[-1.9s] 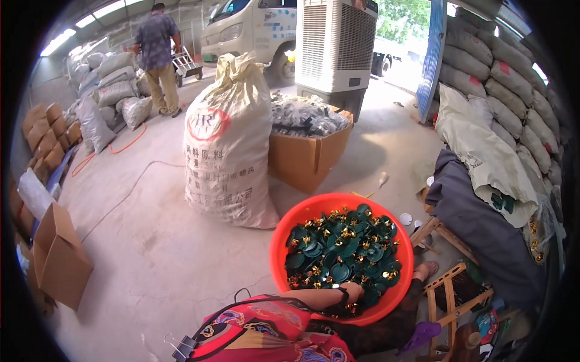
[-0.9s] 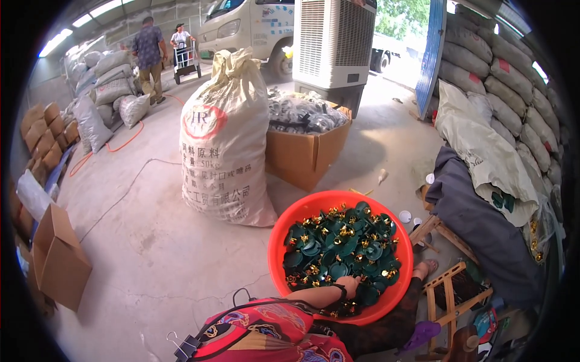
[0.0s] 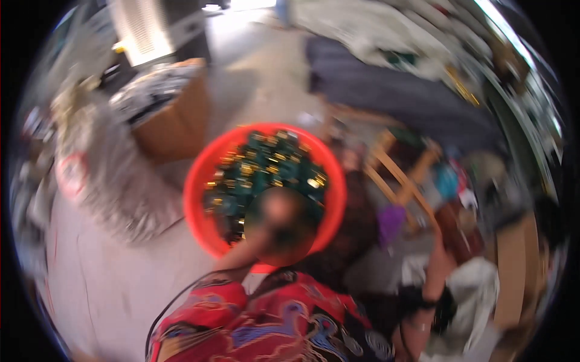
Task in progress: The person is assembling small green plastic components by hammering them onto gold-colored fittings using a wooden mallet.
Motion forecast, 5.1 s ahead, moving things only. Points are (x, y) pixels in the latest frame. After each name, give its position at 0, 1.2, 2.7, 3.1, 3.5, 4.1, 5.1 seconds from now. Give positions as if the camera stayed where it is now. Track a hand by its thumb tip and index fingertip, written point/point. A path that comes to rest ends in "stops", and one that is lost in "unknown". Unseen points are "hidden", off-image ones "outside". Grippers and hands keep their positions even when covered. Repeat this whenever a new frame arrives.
brown mallet: (458, 231) (436, 196) (454, 212) (478, 240) (458, 232) (483, 226) (486, 177)
short wooden punch stick: hidden (411, 208) hidden (443, 217) (418, 225) (435, 214) (421, 204)
green disc with gold fitting: hidden hidden hidden hidden (320, 201) (389, 203) (407, 222)
left hand: (294, 207)/(289, 200) (401, 220)/(404, 206) (433, 253)/(439, 244) (356, 210)/(360, 203) (324, 206)/(318, 205) (382, 200)/(382, 191) (409, 216)/(408, 210)
right hand: (442, 255)/(462, 246) (424, 203)/(437, 193) (436, 220)/(478, 190) (456, 233)/(474, 224) (437, 229)/(453, 223) (456, 219)/(470, 216) (465, 197)/(479, 192)

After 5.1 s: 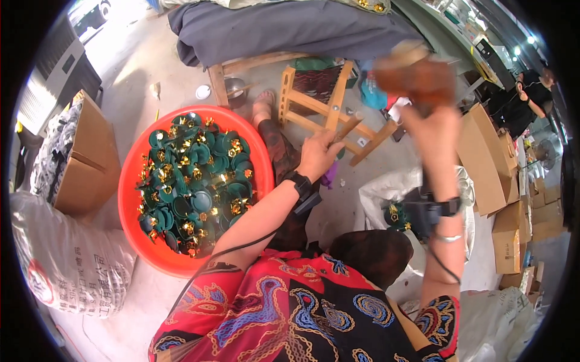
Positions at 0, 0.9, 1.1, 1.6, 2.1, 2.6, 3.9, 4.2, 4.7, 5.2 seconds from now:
brown mallet: (415, 80) (387, 105) (396, 136) (413, 140) (395, 138) (432, 136) (512, 72) (408, 86) (424, 102) (431, 138)
short wooden punch stick: (347, 128) (364, 130) (366, 134) (370, 144) (347, 153) (370, 137) (350, 122) (347, 124) (387, 136) (379, 148)
green disc with gold fitting: hidden hidden hidden hidden (238, 206) (294, 154) (337, 149) (338, 149) (350, 152) hidden
left hand: (339, 145)/(335, 140) (337, 151)/(337, 139) (371, 161)/(371, 145) (254, 149)/(253, 142) (234, 213)/(234, 205) (291, 154)/(287, 141) (337, 143)/(336, 135) (336, 143)/(335, 135) (346, 156)/(347, 141) (279, 159)/(279, 153)
right hand: (396, 108)/(411, 97) (374, 123)/(382, 108) (393, 142)/(418, 118) (387, 149)/(394, 135) (371, 147)/(381, 137) (397, 135)/(408, 133) (445, 88)/(453, 90) (400, 117)/(404, 103) (405, 118)/(422, 101) (404, 144)/(423, 132)

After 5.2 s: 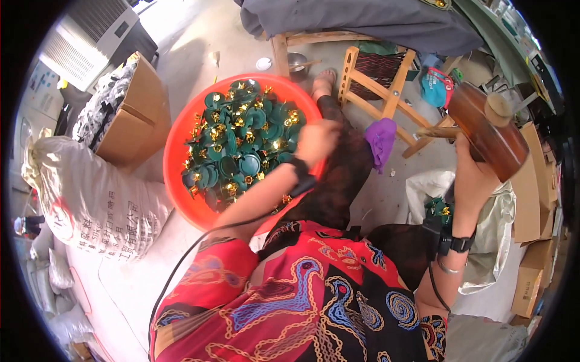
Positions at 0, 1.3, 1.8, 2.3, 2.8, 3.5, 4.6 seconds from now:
brown mallet: (488, 131) (457, 145) (480, 153) (466, 121) (384, 92) hidden (510, 147)
short wooden punch stick: (438, 132) hidden (432, 144) (417, 122) (412, 120) (407, 117) hidden
green disc with gold fitting: hidden hidden (287, 162) (387, 132) (390, 134) (395, 136) hidden
left hand: (336, 133)/(338, 127) (287, 179)/(282, 173) (283, 166)/(279, 163) (386, 136)/(387, 123) (368, 126)/(366, 120) (397, 132)/(396, 121) (476, 197)/(487, 177)
right hand: (462, 132)/(481, 124) (439, 171)/(455, 148) (454, 146)/(472, 139) (440, 121)/(457, 113) (389, 113)/(402, 93) (525, 77)/(527, 69) (489, 163)/(510, 150)

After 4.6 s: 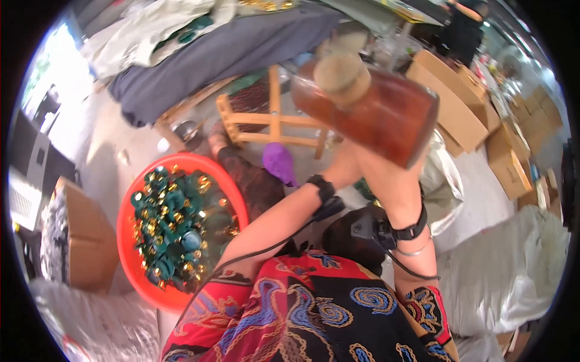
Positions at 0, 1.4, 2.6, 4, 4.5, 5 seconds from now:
brown mallet: (367, 104) (307, 128) (287, 115) (303, 111) (261, 171) (336, 112)
short wooden punch stick: hidden (283, 161) (279, 140) (291, 138) (289, 140) (287, 143)
green disc with gold fitting: hidden (211, 187) (283, 147) hidden (379, 154) hidden
left hand: (387, 157)/(388, 133) (216, 186)/(221, 185) (282, 147)/(275, 131) (299, 145)/(294, 135) (378, 153)/(375, 139) (220, 191)/(218, 186)
right hand: (354, 134)/(367, 108) (299, 152)/(306, 145) (285, 128)/(287, 112) (298, 123)/(300, 106) (279, 153)/(286, 121) (312, 134)/(322, 118)

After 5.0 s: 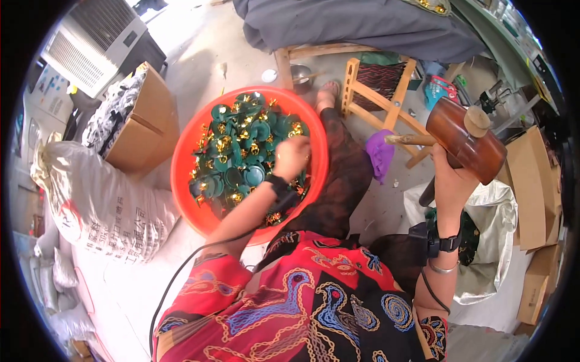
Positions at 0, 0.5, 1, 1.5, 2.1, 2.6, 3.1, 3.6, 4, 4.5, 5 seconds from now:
brown mallet: (466, 140) (466, 149) (463, 118) (423, 110) (464, 92) (437, 91) (550, 204) (458, 140) (451, 148) (488, 137) (423, 109)
short wooden punch stick: (410, 139) (413, 154) (415, 127) (400, 132) (403, 122) (411, 126) (495, 164) (405, 153) (408, 160) (427, 135) (400, 128)
green disc with gold fitting: hidden (286, 158) (387, 140) (391, 140) (393, 148) (390, 141) hidden hidden hidden hidden hidden
green disc with gold fitting: hidden hidden hidden hidden hidden hidden hidden hidden (294, 185) (391, 134) (392, 142)
left hand: (309, 146)/(309, 141) (284, 155)/(284, 154) (382, 138)/(381, 133) (393, 138)/(390, 120) (398, 140)/(396, 132) (389, 142)/(391, 128) (468, 202)/(472, 173) (285, 174)/(287, 171) (285, 192)/(288, 189) (381, 140)/(395, 133) (381, 155)/(394, 146)
right hand: (436, 146)/(451, 137) (440, 153)/(450, 147) (439, 122)/(456, 114) (415, 121)/(421, 111) (459, 118)/(465, 103) (426, 110)/(433, 103) (520, 177)/(555, 177) (429, 146)/(444, 134) (424, 153)/(441, 141) (454, 133)/(473, 129) (411, 119)/(421, 106)

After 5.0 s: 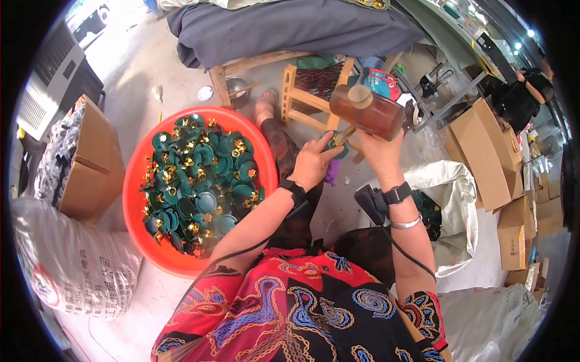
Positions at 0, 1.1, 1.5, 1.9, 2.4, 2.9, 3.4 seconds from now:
brown mallet: (367, 111) (360, 96) (486, 121) (507, 177) (385, 122) (366, 134) (384, 141)
short wooden punch stick: (345, 134) (349, 134) (431, 130) (441, 160) (345, 150) (344, 165) (353, 174)
left hand: (328, 159)/(340, 149) (346, 144)/(344, 136) (344, 146)/(346, 133) (411, 193)/(413, 169) (247, 203)/(241, 200) (289, 169)/(282, 172) (295, 160)/(300, 172)
right hand: (356, 123)/(365, 109) (360, 124)/(366, 115) (455, 126)/(466, 118) (473, 162)/(506, 153) (354, 135)/(387, 107) (349, 154)/(359, 133) (367, 154)/(384, 133)

